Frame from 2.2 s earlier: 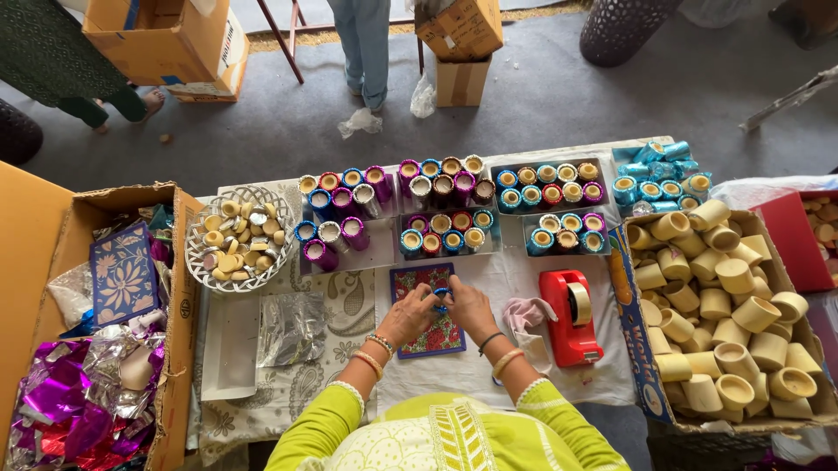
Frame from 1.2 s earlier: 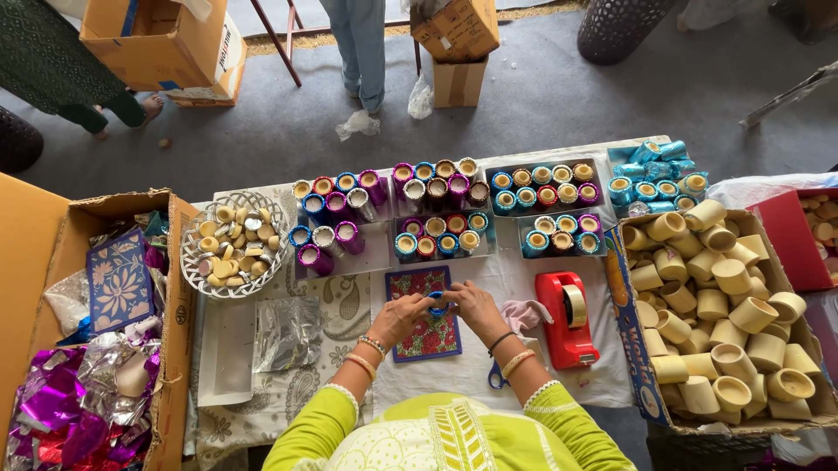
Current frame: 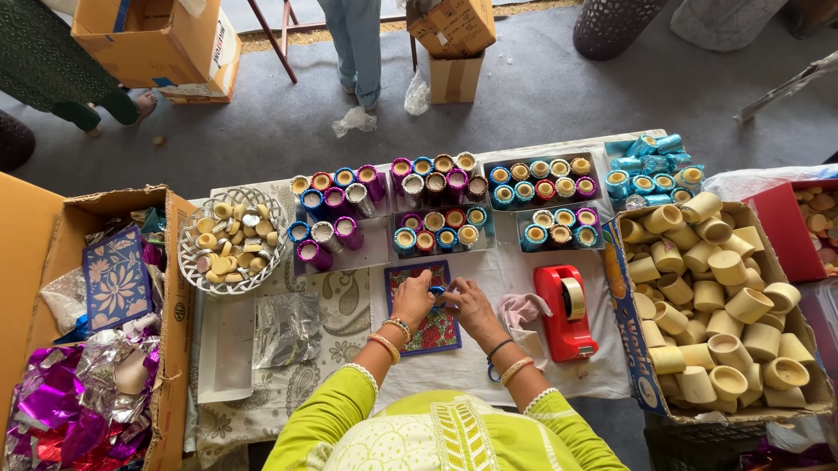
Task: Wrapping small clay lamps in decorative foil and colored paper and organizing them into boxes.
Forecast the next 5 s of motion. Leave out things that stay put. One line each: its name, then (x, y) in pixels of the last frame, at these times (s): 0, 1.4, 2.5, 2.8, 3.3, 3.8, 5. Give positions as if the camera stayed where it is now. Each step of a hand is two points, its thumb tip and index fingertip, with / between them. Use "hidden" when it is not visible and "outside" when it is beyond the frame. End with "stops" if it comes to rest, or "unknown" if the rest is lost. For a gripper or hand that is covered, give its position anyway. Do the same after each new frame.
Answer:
small round silver-faced disc: hidden hidden hidden hidden (338, 264) (439, 298) (435, 291)
left hand: (430, 294)/(425, 284) (425, 303)/(425, 296) (267, 255)/(271, 251) (267, 263)/(262, 257) (344, 268)/(334, 254) (435, 289)/(439, 292) (440, 300)/(435, 283)
right hand: (443, 312)/(440, 302) (441, 305)/(435, 294) (484, 355)/(482, 343) (482, 352)/(479, 341) (478, 337)/(476, 328) (450, 301)/(449, 290) (466, 296)/(463, 288)

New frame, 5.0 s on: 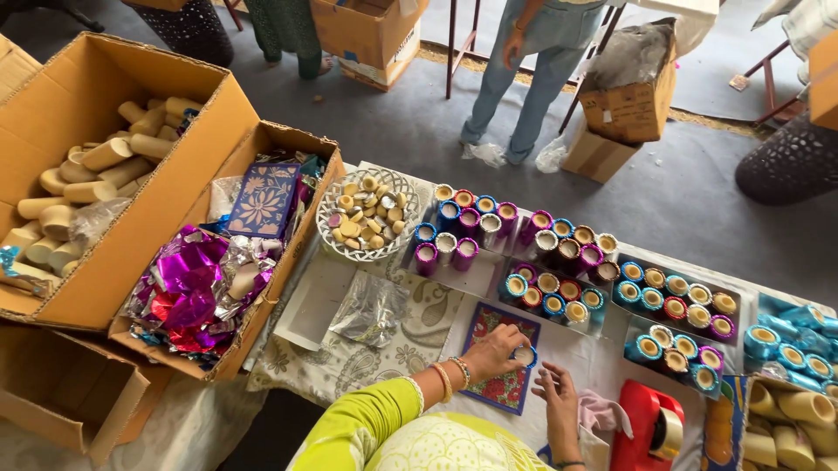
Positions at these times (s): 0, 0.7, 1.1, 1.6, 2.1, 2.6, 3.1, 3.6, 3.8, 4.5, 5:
blue foil-wrapped cylindrical lamp: (522, 357) (522, 360) (524, 359) (523, 361) (523, 361) (523, 364) (520, 363) (519, 362) (522, 361) (519, 354) (465, 269)
left hand: (523, 365)/(526, 347) (524, 371)/(528, 351) (514, 365)/(522, 345) (505, 375)/(523, 356) (506, 377)/(520, 356) (511, 374)/(521, 357) (512, 374)/(524, 346) (516, 372)/(526, 347) (515, 373)/(525, 343) (433, 378)/(438, 346) (437, 373)/(440, 342)
right hand: (545, 373)/(544, 364) (534, 381)/(537, 368) (533, 382)/(537, 367) (526, 385)/(527, 359) (526, 381)/(527, 358) (526, 385)/(527, 362) (530, 382)/(529, 364) (526, 380)/(529, 363) (526, 382)/(531, 362) (515, 369)/(524, 340) (459, 280)/(467, 252)

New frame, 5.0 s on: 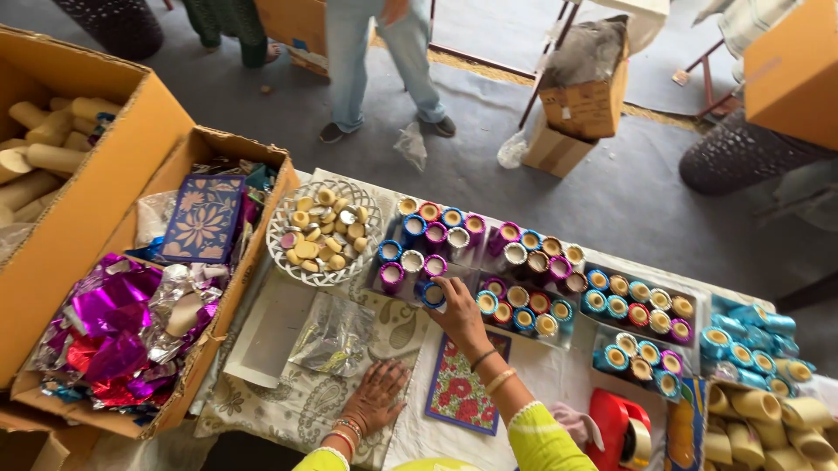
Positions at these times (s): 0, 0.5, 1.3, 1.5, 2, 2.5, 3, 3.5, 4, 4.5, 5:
blue and silver foil sheet: (334, 335) (334, 335) (334, 335) (334, 335) (334, 335) (334, 335) (327, 306) (407, 366) (479, 398) (500, 405) (486, 418)
left hand: (405, 402)/(407, 369) (405, 401)/(407, 370) (406, 404)/(409, 374) (407, 400)/(409, 370) (410, 399)/(411, 369) (357, 400)/(359, 376) (322, 322)/(316, 319) (451, 405)/(454, 399) (426, 391)/(427, 378) (465, 372)/(478, 363) (468, 390)/(480, 371)
right hand: (426, 308)/(434, 279) (416, 301)/(424, 271) (430, 326)/(438, 292) (452, 378)/(461, 366) (470, 444)/(482, 440) (465, 450)/(478, 447) (489, 460)/(495, 460) (496, 410)/(476, 389) (508, 408)/(507, 406) (505, 448)/(488, 428) (563, 420)/(538, 385)

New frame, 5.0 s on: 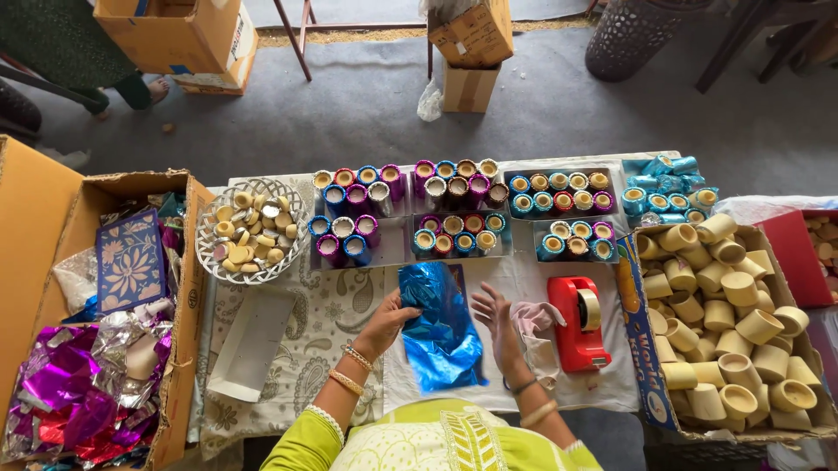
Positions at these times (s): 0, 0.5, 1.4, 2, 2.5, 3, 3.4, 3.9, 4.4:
blue and silver foil sheet: (439, 326) (444, 323) (442, 298) (447, 305) (444, 308) (440, 296) (443, 285) (444, 287) (439, 291)
left hand: (420, 311)/(426, 291) (406, 280)/(409, 279) (400, 284)/(404, 281) (409, 286)/(408, 285) (411, 295)/(415, 282) (405, 292)/(406, 275) (403, 293)/(404, 279) (406, 293)/(407, 278) (405, 291)/(401, 288)
right hand: (508, 303)/(484, 285) (474, 286)/(481, 263) (481, 274)/(476, 274) (482, 281)/(483, 280) (485, 294)/(486, 273) (482, 296)/(477, 277) (483, 291)/(474, 278) (480, 296)/(474, 280) (477, 295)/(474, 289)

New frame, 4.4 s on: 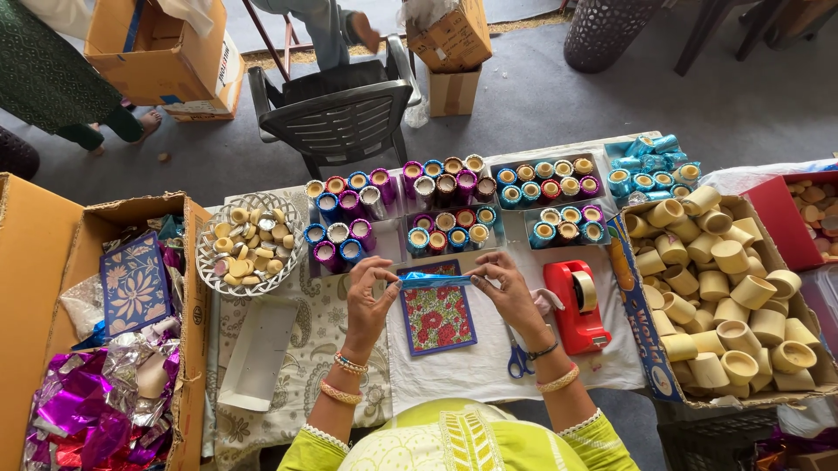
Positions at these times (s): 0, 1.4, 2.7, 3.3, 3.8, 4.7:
blue and silver foil sheet: (432, 279) (444, 313) (427, 324) (429, 333) (433, 340) (446, 336)
left hand: (399, 281)/(395, 278) (441, 297)/(435, 291) (423, 315)/(426, 305) (435, 327)/(441, 317) (442, 337)/(442, 327) (440, 334)/(448, 312)
right hand: (469, 281)/(466, 276) (511, 362)/(517, 355) (532, 373)/(498, 355) (520, 373)/(492, 352) (518, 383)/(491, 356) (511, 381)/(489, 356)

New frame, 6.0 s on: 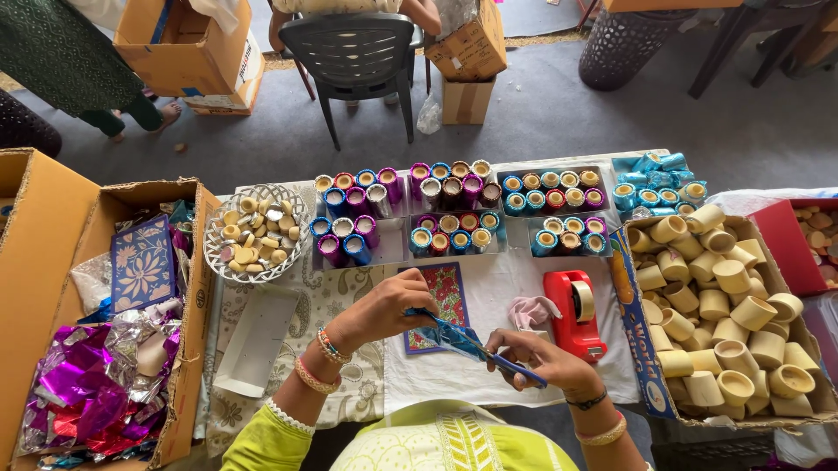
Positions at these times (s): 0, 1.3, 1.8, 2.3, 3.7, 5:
blue and silver foil sheet: (449, 335) (439, 325) (439, 326) (441, 325) (447, 334) (468, 350)
left hand: (434, 329)/(434, 314) (429, 323)/(433, 309) (431, 324)/(435, 310) (431, 324)/(435, 310) (436, 320)/(442, 275) (458, 340)/(470, 294)

